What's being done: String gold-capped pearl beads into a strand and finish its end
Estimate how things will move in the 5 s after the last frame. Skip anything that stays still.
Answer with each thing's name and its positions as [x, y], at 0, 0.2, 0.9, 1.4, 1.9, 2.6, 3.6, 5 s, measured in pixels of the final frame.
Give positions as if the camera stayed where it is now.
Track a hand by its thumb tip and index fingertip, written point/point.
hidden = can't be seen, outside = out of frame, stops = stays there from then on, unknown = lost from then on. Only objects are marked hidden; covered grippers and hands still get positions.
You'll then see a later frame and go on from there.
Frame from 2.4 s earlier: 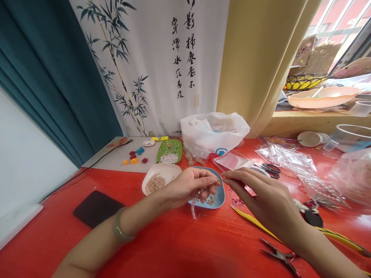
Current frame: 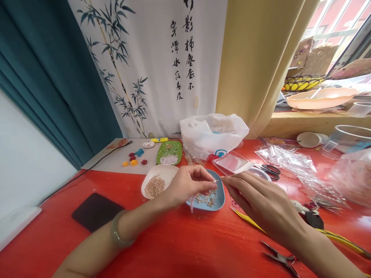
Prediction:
left hand: [222, 185]/[213, 183] [220, 186]/[213, 183] [216, 183]/[217, 184] [215, 184]/[218, 183] [215, 181]/[216, 183] [216, 184]/[215, 186] [216, 181]/[216, 179] [219, 187]/[221, 186]
right hand: [234, 186]/[224, 186] [233, 185]/[223, 185] [229, 183]/[223, 182] [229, 181]/[223, 181] [230, 182]/[225, 181] [228, 181]/[222, 183] [231, 183]/[224, 185] [232, 187]/[228, 195]

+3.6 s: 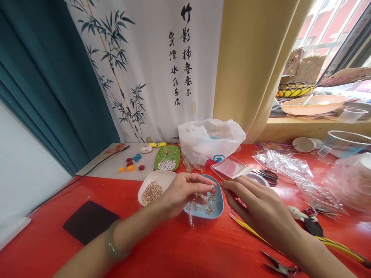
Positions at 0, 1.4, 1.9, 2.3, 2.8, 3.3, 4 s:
pearl bead strand: [192, 203] [196, 207] [194, 208] [193, 195] [191, 206] [192, 210] [192, 213]
left hand: [214, 188]/[214, 186] [217, 194]/[219, 193] [216, 190]/[212, 190] [213, 189]/[213, 192] [211, 189]/[209, 192] [211, 195]/[209, 197] [211, 194]/[210, 199]
right hand: [228, 190]/[222, 192] [230, 194]/[227, 202] [228, 192]/[223, 195] [227, 191]/[220, 187] [230, 193]/[221, 189] [234, 200]/[221, 192] [234, 200]/[221, 194]

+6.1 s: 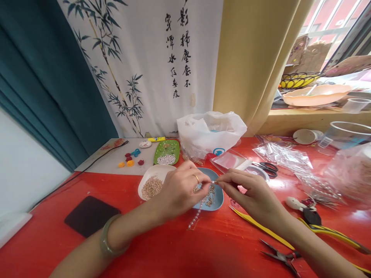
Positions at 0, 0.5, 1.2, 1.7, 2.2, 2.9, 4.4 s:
pearl bead strand: [200, 208] [198, 210] [204, 209] [199, 211] [196, 214] [192, 219] [197, 208]
left hand: [208, 183]/[211, 183] [207, 183]/[209, 188] [207, 185]/[210, 190] [208, 185]/[210, 190] [207, 188]/[209, 190] [207, 189]/[206, 192] [209, 186]/[213, 186]
right hand: [222, 182]/[217, 187] [220, 182]/[215, 185] [223, 183]/[219, 188] [226, 182]/[220, 183] [223, 187]/[221, 193] [222, 188]/[220, 196] [225, 184]/[224, 190]

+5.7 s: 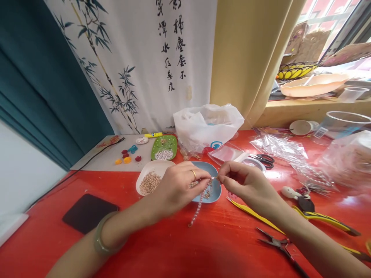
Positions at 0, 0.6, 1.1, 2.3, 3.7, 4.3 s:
pearl bead strand: [201, 201] [200, 204] [196, 205] [198, 204] [216, 217] [214, 216]
yellow tweezers: [257, 216] [257, 216] [257, 216] [257, 216] [257, 216] [266, 218]
left hand: [208, 180]/[213, 181] [203, 179]/[206, 187] [202, 179]/[204, 185] [208, 180]/[210, 180] [223, 201]/[219, 187] [225, 207]/[227, 188]
right hand: [223, 178]/[223, 185] [220, 176]/[220, 186] [218, 176]/[216, 181] [220, 174]/[220, 180] outside/[293, 245] [255, 216]/[252, 204]

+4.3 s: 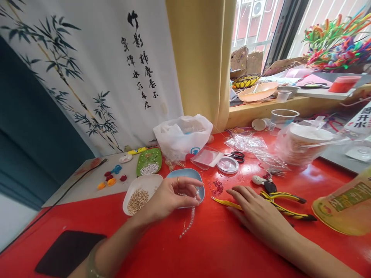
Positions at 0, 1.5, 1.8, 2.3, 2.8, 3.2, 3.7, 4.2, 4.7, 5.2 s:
pearl bead strand: [193, 214] [191, 219] [189, 218] [193, 222] [191, 219] [189, 219] [185, 214] [185, 216] [184, 219] [182, 220]
yellow tweezers: [233, 205] [215, 192] [218, 189] [215, 195] [218, 195] [217, 195] [213, 187] [211, 194] [211, 196] [218, 194]
left hand: [201, 203]/[202, 187] [202, 209]/[201, 201] [203, 205]/[202, 203] [204, 199]/[198, 198] [206, 200]/[205, 197] [207, 201]/[205, 200] [203, 196]/[201, 193] stops
right hand: [232, 206]/[230, 197] [207, 195]/[213, 208] [208, 195]/[211, 204] [203, 200]/[213, 213] [205, 203]/[207, 213] [204, 202]/[217, 217] [219, 194]/[214, 199] [216, 200]/[215, 206] [218, 203]/[219, 210] [206, 199]/[208, 204]

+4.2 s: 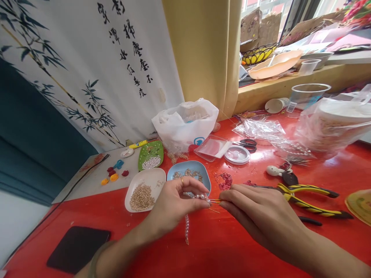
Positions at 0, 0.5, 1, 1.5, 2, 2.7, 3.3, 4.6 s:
pearl bead strand: [187, 219] [186, 221] [184, 223] [187, 220] [187, 222] [183, 232] [181, 235] [183, 230]
yellow tweezers: [218, 201] [217, 202] [230, 199] [231, 200] [237, 201] [240, 205] [237, 204] [244, 246]
left hand: [211, 203]/[207, 193] [210, 202]/[207, 196] [212, 198]/[208, 194] [210, 196]/[208, 193] [212, 199]/[211, 198] [216, 207]/[216, 208] [214, 206]/[213, 206] [218, 211]/[214, 211]
right hand: [225, 200]/[224, 206] [228, 203]/[229, 210] [212, 199]/[215, 204] [213, 200]/[214, 209] [216, 199]/[218, 211] [218, 205]/[222, 220] [215, 206]/[223, 218] [252, 231]/[223, 209]

